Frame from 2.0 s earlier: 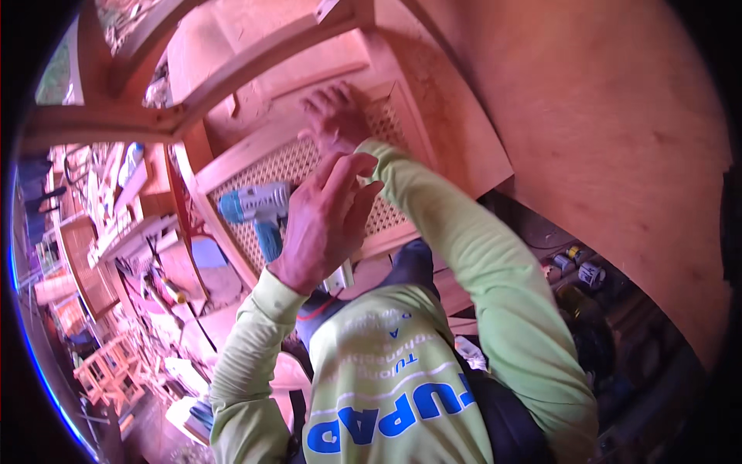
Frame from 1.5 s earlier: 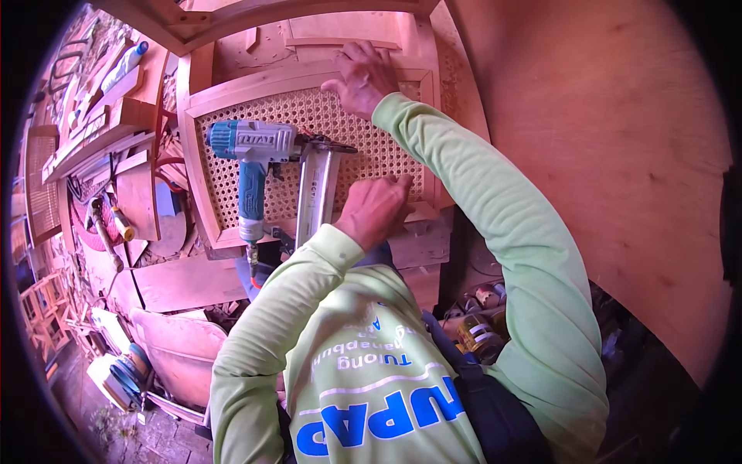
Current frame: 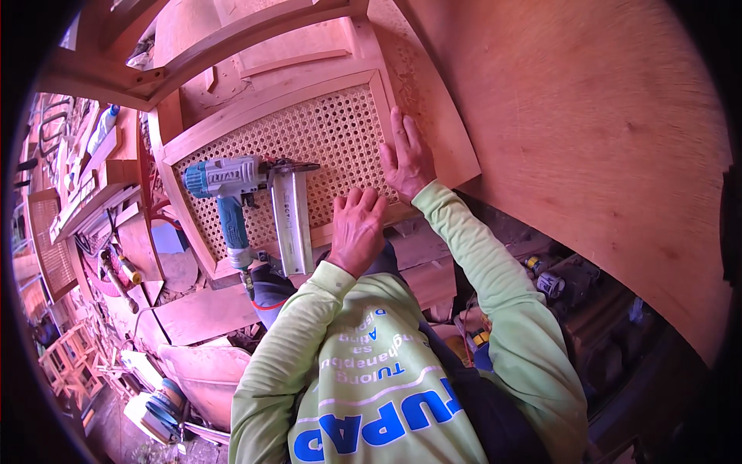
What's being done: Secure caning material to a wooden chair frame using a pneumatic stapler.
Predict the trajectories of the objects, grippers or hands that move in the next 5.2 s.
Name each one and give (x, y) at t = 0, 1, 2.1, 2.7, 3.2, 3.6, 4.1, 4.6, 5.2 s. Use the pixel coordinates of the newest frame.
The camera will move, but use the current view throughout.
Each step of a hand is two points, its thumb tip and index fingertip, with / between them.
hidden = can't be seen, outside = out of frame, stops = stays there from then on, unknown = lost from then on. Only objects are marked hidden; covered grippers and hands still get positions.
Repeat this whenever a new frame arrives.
left hand: (378, 218)/(379, 211) (383, 215)/(377, 208) (382, 217)/(383, 202) (386, 215)/(385, 205) (386, 212)/(387, 201) (387, 214)/(387, 204) (401, 210)/(401, 190) (403, 207)/(400, 189) (383, 210)/(383, 195)
right hand: (383, 145)/(396, 107) (374, 147)/(381, 108) (385, 134)/(392, 117) (390, 130)/(397, 110) (383, 129)/(390, 103) (382, 126)/(393, 107) (397, 120)/(402, 103) (398, 118)/(404, 99) (399, 214)/(402, 208)

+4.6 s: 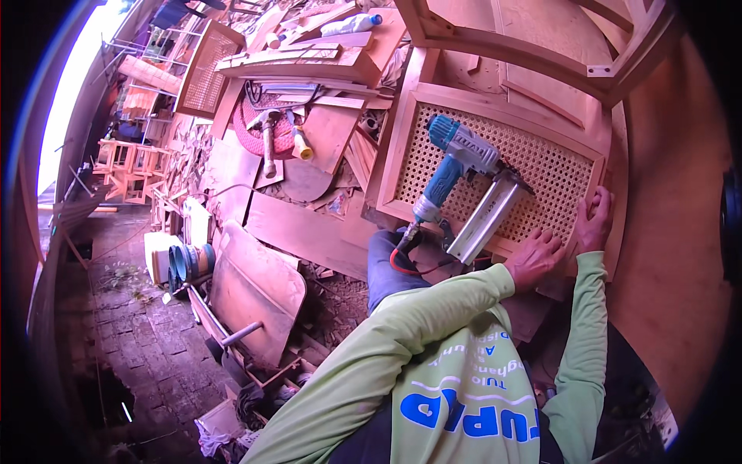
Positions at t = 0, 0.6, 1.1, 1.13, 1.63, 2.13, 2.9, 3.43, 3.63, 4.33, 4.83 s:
left hand: (548, 267)/(556, 251) (537, 258)/(544, 247) (550, 239)/(564, 239) (550, 239)/(564, 240) (550, 234)/(560, 240) (554, 230)/(562, 236) (556, 233)/(564, 237) (555, 232)/(565, 238) (556, 232)/(566, 239) (560, 233)/(552, 218) (557, 232)/(546, 219)
right hand: (584, 199)/(597, 188) (540, 270)/(541, 268) (501, 260)/(519, 252) (498, 257)/(517, 247) (498, 244)/(504, 234) (497, 236)/(502, 236) (494, 239)/(501, 230) (494, 235)/(500, 233) (493, 242)/(500, 236) (551, 253)/(546, 261) (549, 252)/(546, 261)

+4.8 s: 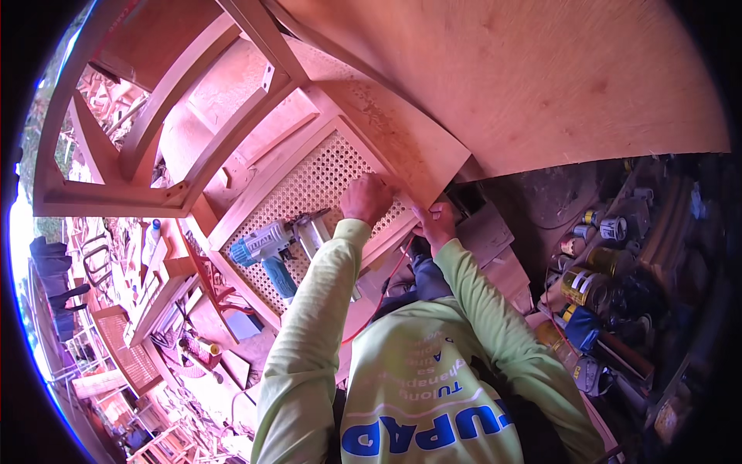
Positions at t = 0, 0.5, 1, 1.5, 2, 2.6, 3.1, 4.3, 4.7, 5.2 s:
left hand: (396, 189)/(381, 192) (411, 213)/(388, 213) (405, 217)/(393, 217) (393, 225)/(388, 220) (335, 142)/(316, 115) (338, 136)/(332, 122) (340, 138)/(329, 120) (349, 129)/(334, 136) (354, 125)/(332, 128) (357, 122)/(335, 125)
right hand: (413, 203)/(423, 207) (417, 212)/(427, 207) (418, 211)/(429, 211) (416, 209)/(428, 207) (418, 209)/(427, 210) (425, 209)/(434, 210) (361, 151)/(362, 119) (364, 154)/(353, 124) (366, 158)/(352, 126) (368, 162)/(354, 127)

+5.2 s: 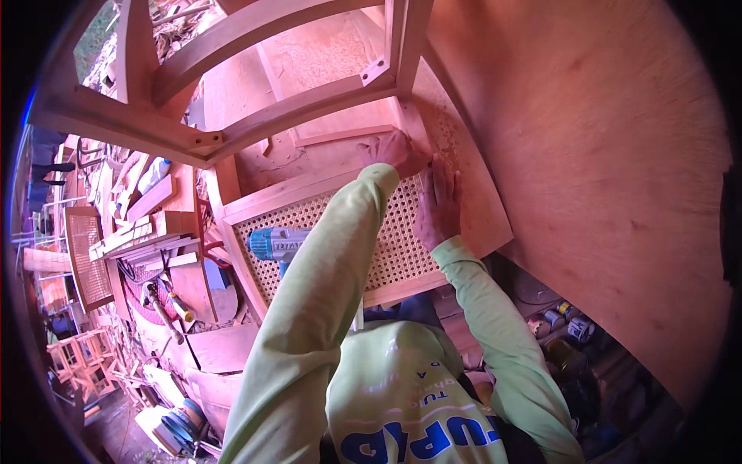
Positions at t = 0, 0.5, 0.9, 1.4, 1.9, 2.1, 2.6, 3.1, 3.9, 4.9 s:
claw hammer with wooden handle: (162, 311) (162, 311) (162, 311) (162, 311) (162, 311) (162, 311) (162, 311) (144, 304) (401, 188) (393, 181)
left hand: (429, 158)/(402, 146) (433, 147)/(404, 144) (432, 155)/(410, 148) (427, 153)/(400, 150) (398, 126)/(379, 118) (310, 210)/(296, 200) (169, 299)/(165, 308) (164, 309)/(166, 316) (390, 217)/(401, 177) (382, 207)/(396, 171)
right hand: (420, 201)/(426, 164) (426, 191)/(430, 162) (416, 236)/(439, 206) (408, 240)/(429, 208) (405, 237)/(429, 202) (405, 237)/(426, 203) unknown

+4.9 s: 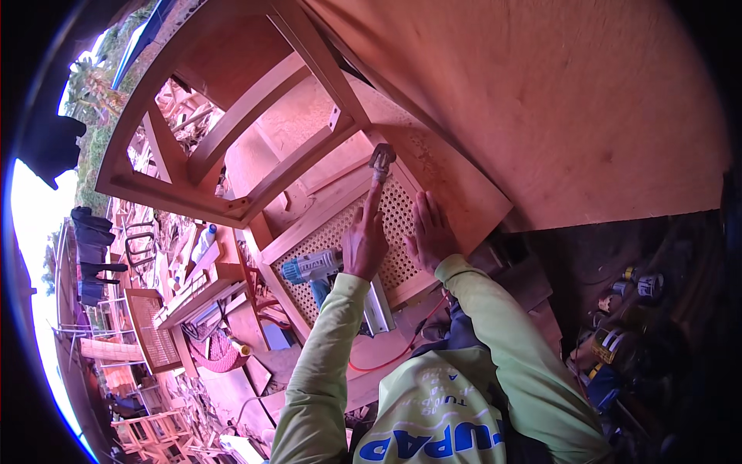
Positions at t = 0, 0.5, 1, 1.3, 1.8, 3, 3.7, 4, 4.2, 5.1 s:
claw hammer with wooden handle: (374, 191) (376, 195) (373, 198) (386, 205) (388, 213) (429, 292) (437, 280) (435, 285) (426, 284) (284, 386)
left hand: (378, 217)/(376, 183) (377, 223)/(374, 190) (376, 226)/(372, 193) (388, 232)/(386, 197) (389, 242)/(385, 209) (424, 319)/(424, 292) (427, 309)/(436, 278) (423, 310)/(436, 281) (421, 313)/(421, 284) (306, 396)/(299, 391)

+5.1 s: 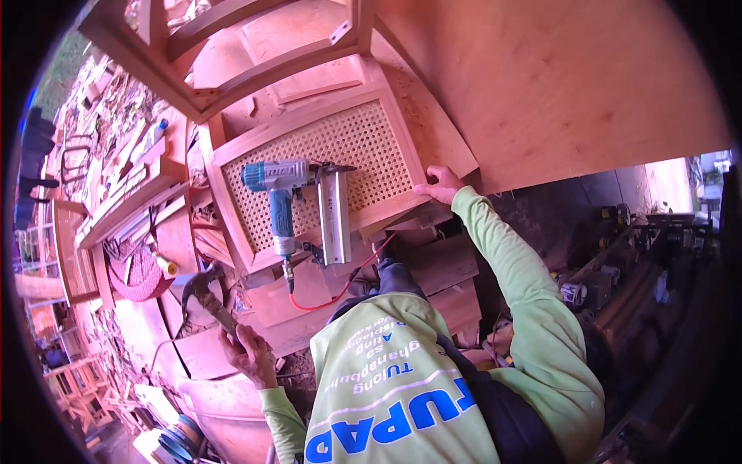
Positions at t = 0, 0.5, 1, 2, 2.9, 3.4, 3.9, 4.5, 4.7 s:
claw hammer with wooden handle: (217, 310) (234, 319) (232, 309) (247, 285) (254, 324) (225, 314) (153, 283) (143, 261) (143, 261)
left hand: (240, 325)/(232, 318) (258, 331)/(231, 323) (257, 324)/(230, 308) (268, 304)/(248, 282) (281, 341)/(253, 329) (254, 324)/(227, 319) (175, 276)/(174, 279) (187, 234)/(183, 230) (298, 214)/(287, 213)
right hand: (416, 189)/(426, 185) (436, 181)/(445, 163) (390, 213)/(385, 191) (289, 239)/(247, 204) (295, 259)/(279, 239) (299, 267)/(279, 241) (303, 260)/(302, 248) (294, 258)/(295, 249) (301, 262)/(297, 254)

